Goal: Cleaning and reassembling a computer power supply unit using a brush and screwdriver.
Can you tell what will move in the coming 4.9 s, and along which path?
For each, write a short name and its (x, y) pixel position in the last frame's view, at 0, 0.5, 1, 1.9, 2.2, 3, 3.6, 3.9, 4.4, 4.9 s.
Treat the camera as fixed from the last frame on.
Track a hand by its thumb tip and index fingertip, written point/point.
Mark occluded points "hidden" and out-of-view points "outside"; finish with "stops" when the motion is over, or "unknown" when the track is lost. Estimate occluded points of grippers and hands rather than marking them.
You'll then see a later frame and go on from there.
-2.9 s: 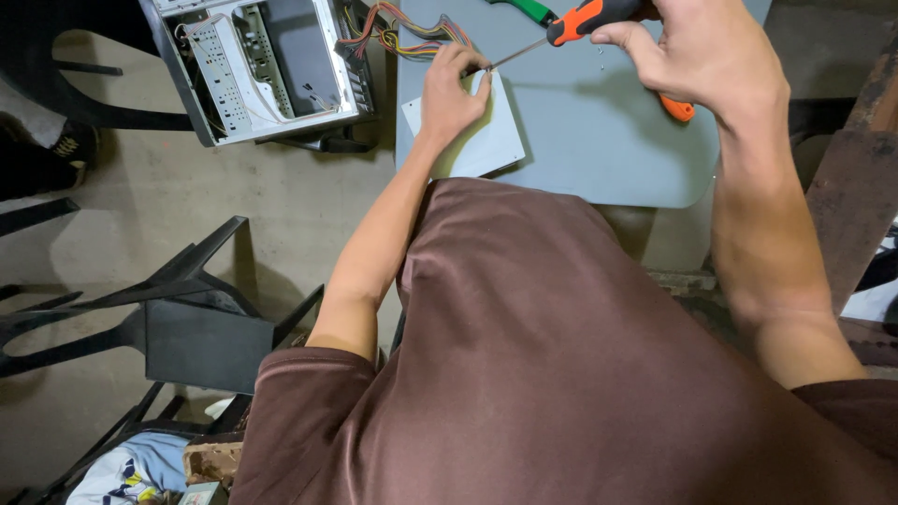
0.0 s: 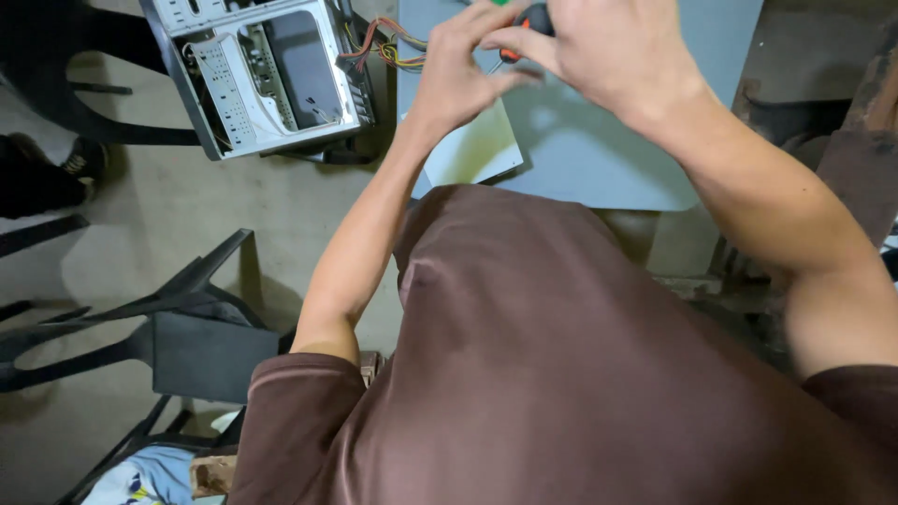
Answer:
black and orange screwdriver: (515, 46) (516, 34) (522, 28) (508, 45) (509, 36) (520, 35) (656, 1) (835, 152) (685, 211) outside
left hand: (534, 65)/(527, 10) (533, 67)/(512, 36) (523, 52)/(528, 31) (532, 70)/(520, 10) (518, 54)/(525, 16) (478, 126)/(475, 68) (487, 106)/(472, 65) (573, 74)/(581, 75) (579, 76)/(595, 64) (594, 96)/(603, 89)

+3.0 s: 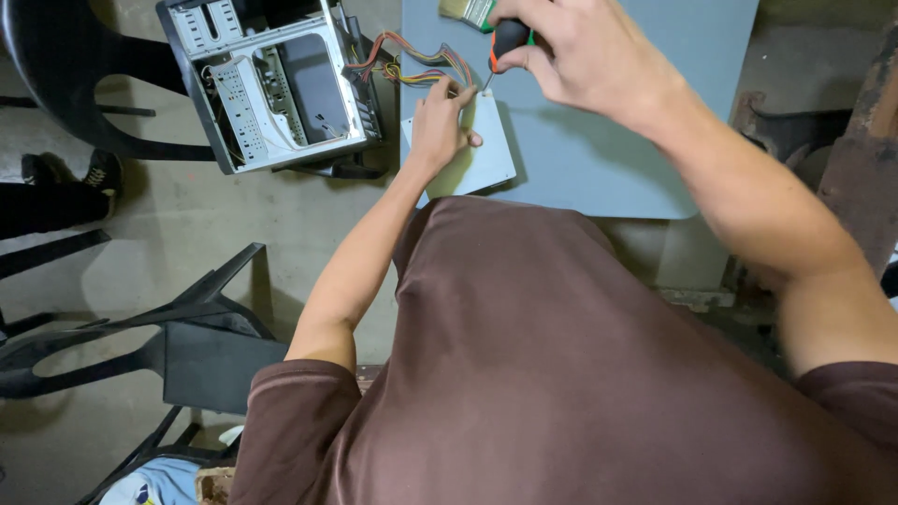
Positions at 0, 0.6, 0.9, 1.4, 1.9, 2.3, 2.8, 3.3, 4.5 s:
black and orange screwdriver: (504, 50) (638, 17) (820, 154) (682, 219) outside (866, 79) (833, 96) (789, 69) (559, 128)
left hand: (476, 141)/(472, 86) (484, 122)/(469, 83) (569, 90)/(577, 90) (575, 92)/(590, 80) (581, 108)/(592, 101) (552, 99)/(570, 79) (559, 104)/(581, 84) (543, 110)/(559, 99) (464, 142)/(474, 138)
right hand: (504, 57)/(505, 29) (777, 34)/(778, 7) outside/(858, 96) (695, 176)/(678, 188) outside outside outside outside/(821, 34) (531, 120)/(528, 119)

